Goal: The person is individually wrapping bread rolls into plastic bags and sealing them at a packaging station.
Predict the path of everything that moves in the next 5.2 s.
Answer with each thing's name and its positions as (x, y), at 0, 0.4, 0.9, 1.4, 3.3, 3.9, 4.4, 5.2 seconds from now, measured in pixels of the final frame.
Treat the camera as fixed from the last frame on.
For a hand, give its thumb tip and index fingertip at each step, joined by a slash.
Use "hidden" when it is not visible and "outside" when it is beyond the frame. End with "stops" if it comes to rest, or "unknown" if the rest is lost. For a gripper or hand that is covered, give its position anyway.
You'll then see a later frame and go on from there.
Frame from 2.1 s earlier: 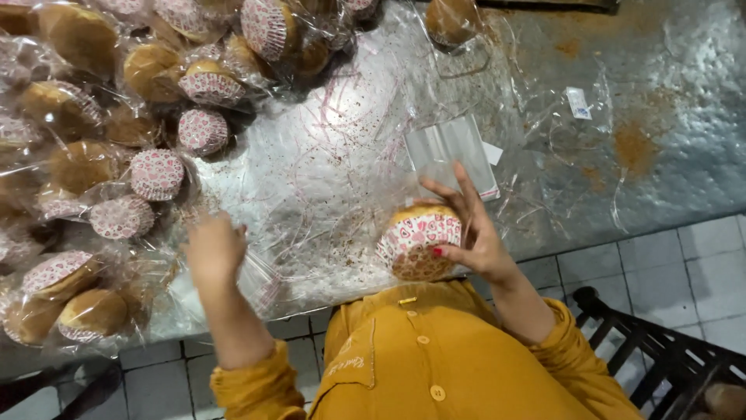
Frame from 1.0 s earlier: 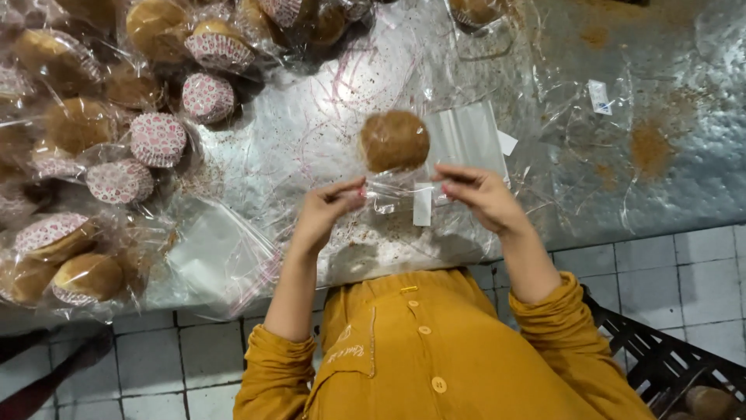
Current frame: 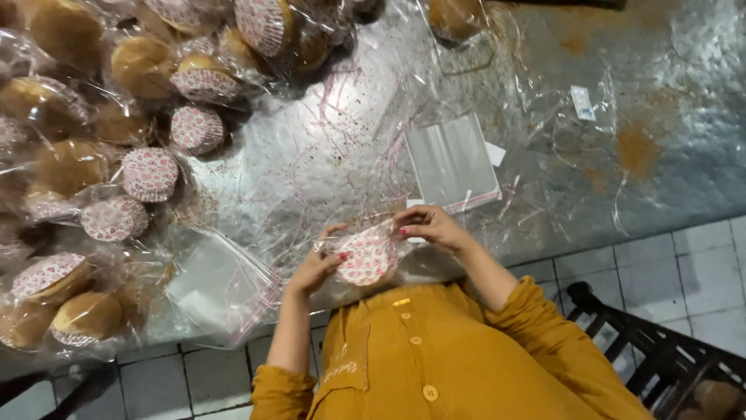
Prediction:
bagged bread roll in patterned liner: (367, 257) (37, 100) (83, 134) stops
bagged bread roll in patterned liner: hidden outside outside (356, 191) (424, 265) (397, 232) (375, 167) (380, 223)
left hand: (349, 255)/(343, 226) (76, 192)/(93, 175) (316, 256)/(320, 240) (338, 224)/(306, 164) (249, 238)/(245, 232) (337, 230)/(350, 215) (315, 201)/(350, 205) (357, 223)/(335, 197)
right hand: (399, 231)/(393, 215) (329, 47)/(350, 28) outside (405, 194)/(382, 132) (429, 265)/(467, 179) (464, 201)/(465, 196) (466, 178)/(438, 177) (399, 208)/(395, 185)

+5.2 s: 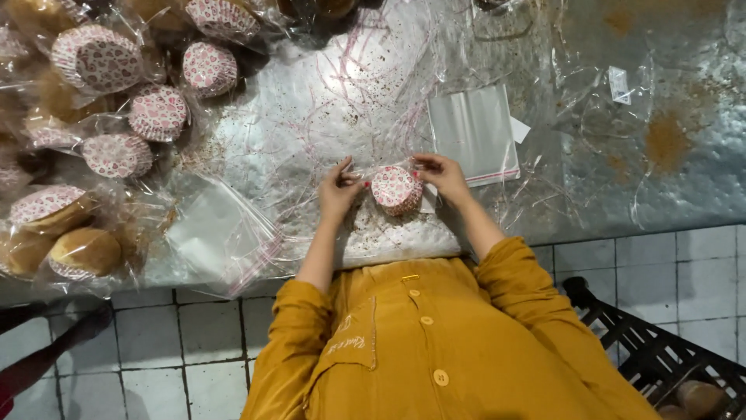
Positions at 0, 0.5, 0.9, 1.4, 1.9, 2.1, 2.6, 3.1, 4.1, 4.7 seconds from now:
bagged bread roll in patterned liner: (395, 189) (373, 220) (247, 168) (5, 68) stops
bagged bread roll in patterned liner: outside outside outside outside (432, 167) (435, 199) (423, 252) (447, 209) (382, 87) (371, 200)
left hand: (370, 187)/(351, 158) (359, 229)/(352, 214) (113, 152)/(126, 117) (353, 197)/(353, 179) (431, 196)/(408, 136) (417, 218)/(375, 147) (448, 192)/(442, 170) (227, 178)/(230, 175) (312, 122)/(342, 128) (339, 197)/(337, 186)
right hand: (415, 177)/(414, 153) (408, 196)/(406, 175) (478, 30)/(510, 12) outside (504, 154)/(545, 80) (450, 235)/(472, 128) (417, 275)/(440, 169) (445, 222)/(500, 128) (471, 111)/(443, 113) (406, 190)/(399, 171)

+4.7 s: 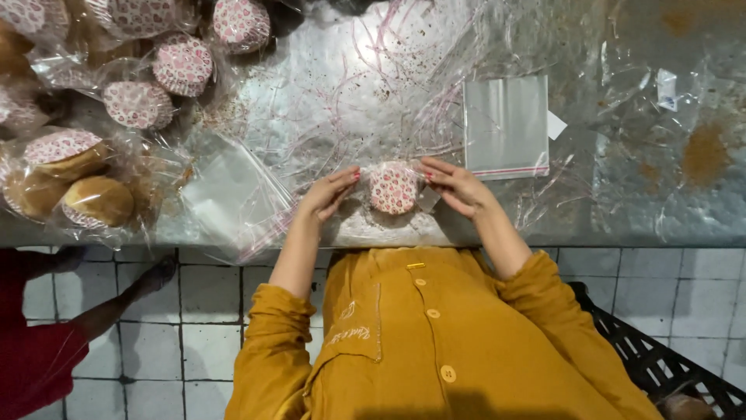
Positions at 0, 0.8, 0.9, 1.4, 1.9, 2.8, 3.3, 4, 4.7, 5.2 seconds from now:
bagged bread roll in patterned liner: outside outside outside outside outside (463, 222) (472, 251) (477, 206) (432, 145) (392, 190)
left hand: (358, 180)/(357, 168) (372, 191)/(367, 175) (368, 201)/(362, 172) outside (295, 242)/(297, 223) (442, 190)/(442, 155) (489, 171)/(497, 170) (339, 157)/(338, 143) (361, 144)/(385, 151) (362, 194)/(353, 170)
right hand: (428, 181)/(422, 160) (417, 174)/(418, 154) (414, 180)/(415, 160) (343, 91)/(349, 80) outside (443, 252)/(489, 157) (439, 289)/(489, 172) (463, 221)/(548, 134) (504, 154)/(474, 142) (428, 184)/(424, 159)

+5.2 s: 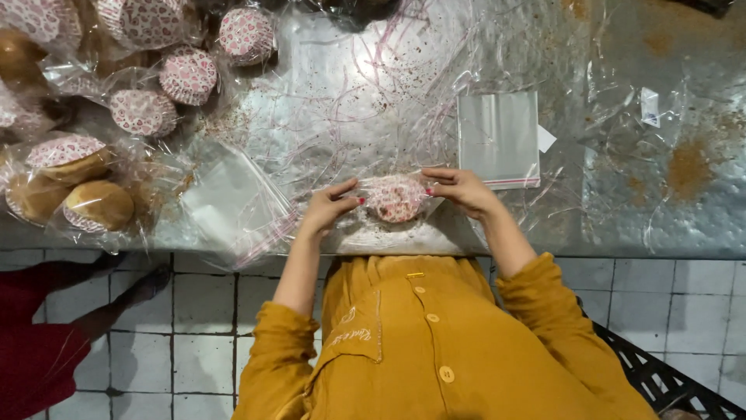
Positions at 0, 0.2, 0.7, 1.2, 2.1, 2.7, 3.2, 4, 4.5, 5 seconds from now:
bagged bread roll in patterned liner: (394, 198) (393, 198) (312, 156) hidden hidden hidden hidden hidden hidden hidden
bagged bread roll in patterned liner: (188, 76) (188, 76) (188, 76) (187, 70) (349, 141) (382, 202) (385, 202) (331, 311) (234, 263) (148, 246)
left hand: (364, 201)/(355, 179) (367, 198)/(353, 175) (284, 160)/(286, 148) (207, 84)/(204, 63) (314, 168)/(314, 132) (377, 223)/(351, 147) (392, 252)/(337, 159) (320, 333)/(308, 267) (229, 295)/(204, 226) (145, 201)/(144, 190)
right hand: (429, 193)/(424, 169) (415, 192)/(416, 166) (464, 170)/(463, 161) (463, 167)/(462, 159) (359, 173)/(371, 92) (389, 230)/(395, 164) (404, 228)/(423, 160) (341, 345)/(345, 283) (249, 327)/(272, 201) (188, 262)/(207, 176)

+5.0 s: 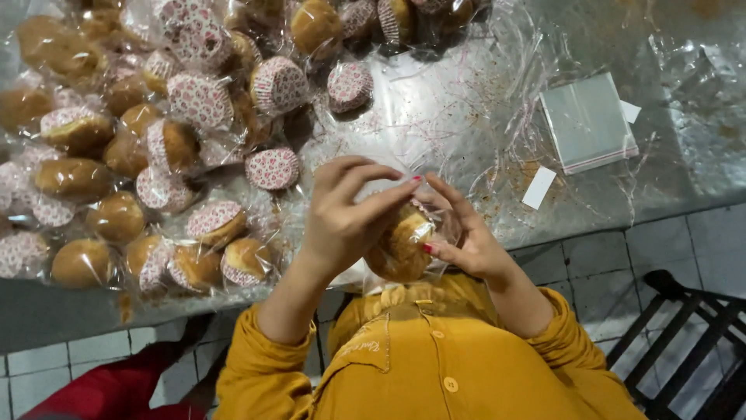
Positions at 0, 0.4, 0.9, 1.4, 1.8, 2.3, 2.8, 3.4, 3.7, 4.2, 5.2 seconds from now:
bagged bread roll in patterned liner: (402, 243) (435, 209) (457, 210) (459, 163) (440, 124) (416, 81) (419, 177) (422, 177) (314, 156) hidden hidden
bagged bread roll in patterned liner: (350, 85) (350, 85) (350, 85) (350, 85) (350, 85) (350, 85) (350, 85) (350, 85) (350, 85) (345, 91) (427, 185)
left hand: (408, 198)/(413, 186) (442, 164)/(448, 146) (464, 127)/(463, 123) (302, 169)/(289, 153) (405, 144)/(414, 132) (364, 115)/(384, 121) (392, 177)/(384, 165) (402, 178)/(388, 161) (312, 139)/(314, 152) (300, 177)/(289, 158) (434, 195)/(431, 152)
right hand: (425, 255)/(428, 175) (424, 242)/(453, 139) (449, 250)/(464, 124) (459, 167)/(510, 89) (506, 130)/(496, 127) (475, 107)/(462, 99) (454, 164)/(446, 150) (442, 160)/(446, 144) (419, 125)/(414, 116) (343, 86)/(366, 74) (455, 171)/(491, 73)

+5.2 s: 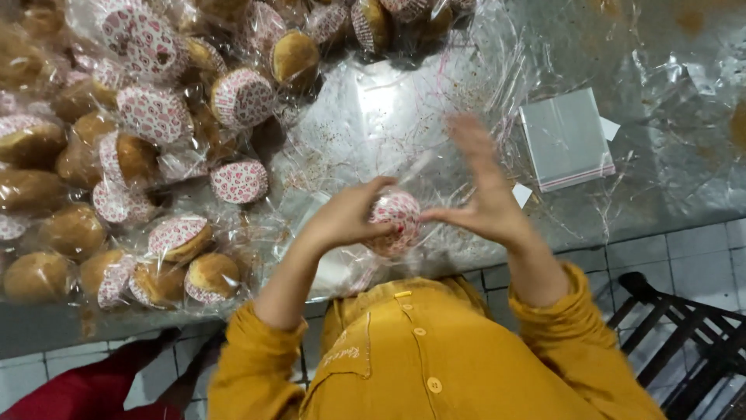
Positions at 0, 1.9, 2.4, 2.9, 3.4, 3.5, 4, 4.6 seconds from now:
bagged bread roll in patterned liner: (154, 114) (154, 114) (154, 114) (154, 114) (154, 114) (154, 114) (154, 114) (182, 106)
bagged bread roll in patterned liner: (393, 222) (442, 212) (417, 180) (403, 145) (404, 204) (406, 208) (213, 157) hidden
left hand: (399, 232)/(399, 184) (264, 198)/(250, 176) (373, 225)/(383, 215) (380, 194)/(373, 171) (379, 203)/(364, 184) (383, 214)/(375, 200) (181, 190)/(195, 166) (199, 115)/(155, 119)
right hand: (416, 218)/(455, 119) (442, 226)/(500, 144) (477, 215)/(471, 207) (447, 190)/(444, 166) (425, 195)/(426, 176) (426, 196)/(428, 177) (413, 183)/(412, 172) (418, 186)/(414, 178)

